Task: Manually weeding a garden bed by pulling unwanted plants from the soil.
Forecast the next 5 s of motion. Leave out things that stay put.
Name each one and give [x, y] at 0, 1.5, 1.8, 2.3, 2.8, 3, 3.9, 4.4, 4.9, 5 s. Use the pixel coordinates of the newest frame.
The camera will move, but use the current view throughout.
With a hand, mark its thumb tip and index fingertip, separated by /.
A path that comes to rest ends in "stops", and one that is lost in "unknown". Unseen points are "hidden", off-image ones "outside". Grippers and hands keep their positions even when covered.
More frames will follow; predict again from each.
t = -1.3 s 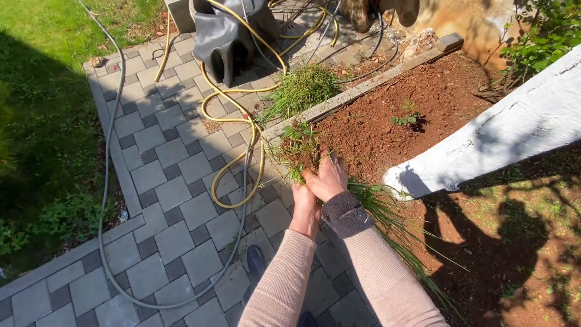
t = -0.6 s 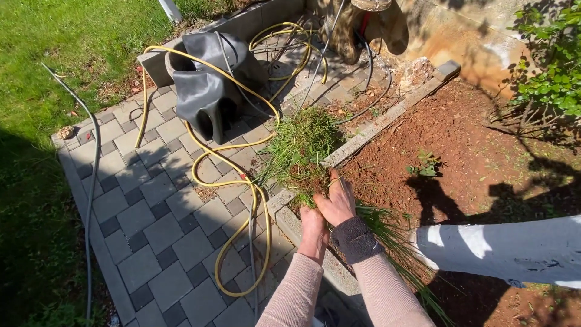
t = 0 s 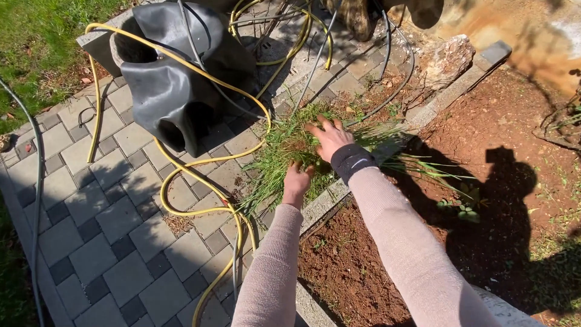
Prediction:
bundle of long grass and weeds: [304, 145] [386, 182] [386, 182] hidden hidden hidden hidden hidden hidden hidden
left hand: [315, 167]/[305, 163] [576, 277]/[553, 266] outside unknown
right hand: [320, 147]/[307, 126] outside outside unknown

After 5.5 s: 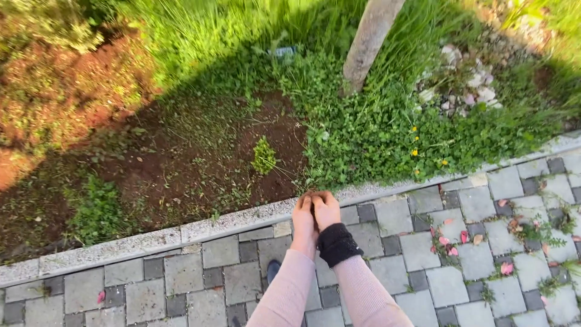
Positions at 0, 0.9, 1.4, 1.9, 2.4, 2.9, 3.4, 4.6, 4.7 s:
left hand: [304, 188]/[302, 182] [294, 153]/[290, 153] [302, 161]/[300, 159] [312, 179]/[291, 170] [315, 183]/[293, 171] [315, 184]/[291, 171] stops
right hand: [314, 195]/[311, 194] [296, 160]/[289, 154] [308, 147]/[307, 140] [320, 148]/[324, 149] [318, 155]/[325, 152] [316, 151]/[327, 152] [320, 155]/[328, 158] [316, 132]/[316, 131] [317, 135]/[316, 132]

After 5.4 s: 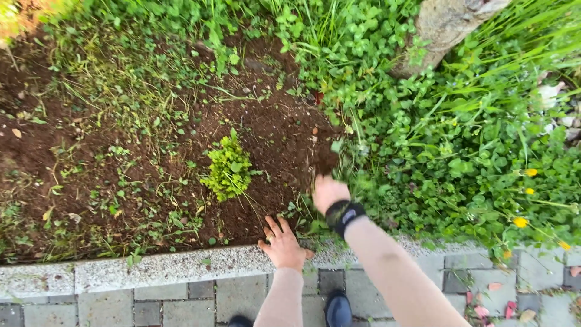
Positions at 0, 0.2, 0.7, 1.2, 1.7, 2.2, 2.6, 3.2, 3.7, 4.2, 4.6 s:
bunch of leafy weeds with roots: [334, 173] [313, 174] [285, 189] [261, 235] [273, 249] [203, 237] [135, 285] [68, 317] [91, 294] [118, 263] [147, 249]
left hand: [316, 257]/[280, 217] [317, 258]/[280, 218] [282, 204]/[281, 211] [259, 237]/[263, 237] [266, 253]/[270, 257] [202, 249]/[207, 244] [115, 285]/[118, 282] [58, 312]/[55, 312] [90, 291]/[86, 291] [131, 256]/[123, 244] [142, 246]/[132, 244]
right hand: [319, 191]/[326, 184] [311, 183]/[319, 181] [287, 210]/[291, 196] [265, 246]/[265, 238] [255, 199]/[254, 208] [221, 250]/[219, 233] [167, 261]/[152, 244] [163, 243]/[157, 243] [180, 229]/[179, 220] [194, 225]/[198, 220] [194, 230]/[192, 211]

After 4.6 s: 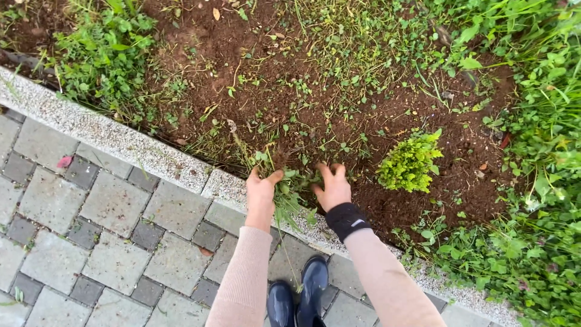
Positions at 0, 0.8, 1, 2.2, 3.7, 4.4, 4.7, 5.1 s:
bunch of leafy weeds with roots: [278, 182] [292, 175] [297, 177] [348, 216] [383, 244] [389, 249] [390, 247] [391, 244]
left hand: [280, 177]/[261, 168] [293, 175]/[281, 164] [299, 177]/[287, 165] [349, 214]/[316, 208] [386, 242]/[376, 229] [388, 246]/[381, 234] [389, 243]/[381, 230] [388, 242]/[379, 228]
right hand: [315, 186]/[321, 168] [345, 154]/[344, 148] [339, 171]/[340, 163] [391, 241]/[397, 230] [446, 234]/[482, 220] [456, 232]/[453, 234] [457, 240]/[456, 242] [466, 241]/[465, 244]

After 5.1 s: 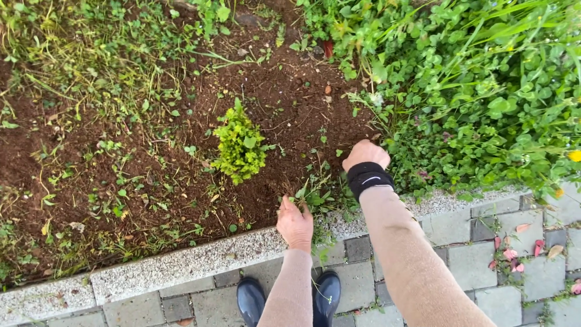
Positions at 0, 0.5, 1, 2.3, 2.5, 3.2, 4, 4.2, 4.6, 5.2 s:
bunch of leafy weeds with roots: [307, 204] [304, 207] [307, 207] [303, 201] [305, 201] [273, 208] [268, 226] [269, 226] [275, 219] [277, 222]
left hand: [304, 204]/[288, 198] [301, 206]/[282, 200] [300, 202]/[282, 197] [306, 199]/[285, 200] [305, 193]/[281, 195] [280, 213]/[262, 196] [274, 225]/[260, 213] [277, 224]/[262, 210] [284, 224]/[271, 212] [284, 219]/[257, 213]
right hand: [355, 153]/[363, 154] [351, 149]/[357, 147] [353, 154]/[358, 157] [362, 153]/[379, 142] [344, 169]/[367, 154] [313, 207]/[314, 187] [333, 190]/[347, 194] [324, 186]/[349, 190] [329, 198]/[339, 202] [346, 197]/[353, 203]

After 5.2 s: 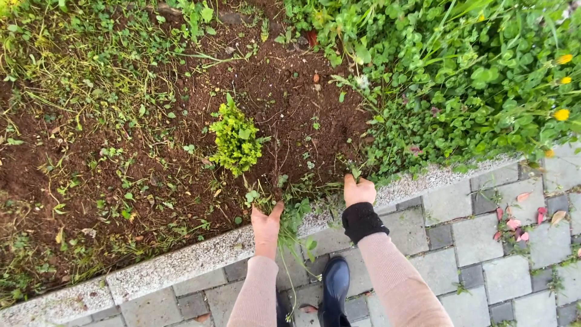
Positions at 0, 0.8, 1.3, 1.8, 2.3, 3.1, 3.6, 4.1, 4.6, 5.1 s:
bunch of leafy weeds with roots: [277, 207] [275, 209] [276, 205] [275, 209] [277, 209] [278, 211] [267, 213] [288, 195] [273, 208] [270, 217]
left hand: [283, 202]/[257, 201] [282, 211]/[266, 200] [280, 208]/[267, 199] [284, 210]/[270, 200] [285, 211]/[271, 201] [287, 216]/[275, 206] [277, 214]/[255, 209] [300, 187]/[286, 184] [278, 214]/[263, 207] [280, 217]/[262, 208]
right hand: [343, 177]/[350, 184] [321, 173]/[327, 171] [325, 185]/[346, 177] [337, 179]/[343, 178] [340, 189]/[346, 187] [335, 183]/[347, 186] [347, 118]/[344, 120] [301, 175]/[306, 164] [290, 201]/[290, 193] [305, 197]/[344, 177]

